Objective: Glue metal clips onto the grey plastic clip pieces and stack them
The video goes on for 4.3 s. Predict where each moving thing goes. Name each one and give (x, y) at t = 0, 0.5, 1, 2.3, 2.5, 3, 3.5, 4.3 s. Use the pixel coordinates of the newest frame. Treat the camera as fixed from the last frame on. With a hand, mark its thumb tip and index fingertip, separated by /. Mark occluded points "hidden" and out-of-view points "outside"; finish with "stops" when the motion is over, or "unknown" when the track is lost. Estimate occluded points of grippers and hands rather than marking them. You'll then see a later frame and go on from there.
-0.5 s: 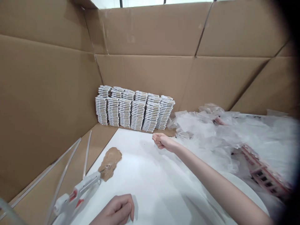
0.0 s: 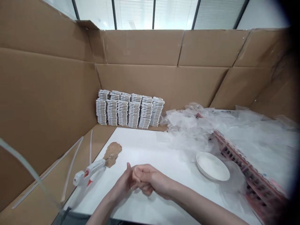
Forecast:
left hand: (131, 162)/(139, 182) (195, 220)/outside (170, 196)/(169, 204) (155, 146)/(154, 148) (150, 138)/(150, 140) (152, 133)/(151, 136) (151, 132)/(151, 134) (146, 131)/(145, 136)
right hand: (134, 169)/(141, 180) (184, 188)/(172, 180) (184, 204)/(190, 224) (153, 158)/(150, 146) (146, 156)/(145, 157) (147, 129)/(147, 133) (149, 129)/(149, 129) (155, 135)/(153, 130)

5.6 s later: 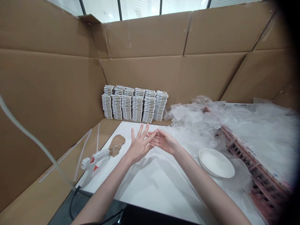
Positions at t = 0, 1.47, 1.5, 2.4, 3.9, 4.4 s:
left hand: (156, 145)/(157, 131) (135, 134)/(137, 131) (134, 134)/(136, 130) (146, 167)/(150, 167) (144, 169)/(150, 169) (146, 163)/(150, 158)
right hand: (157, 128)/(150, 132) (148, 129)/(151, 129) (148, 128)/(151, 129) (119, 129)/(120, 127) (113, 136)/(114, 135) (127, 141)/(118, 125)

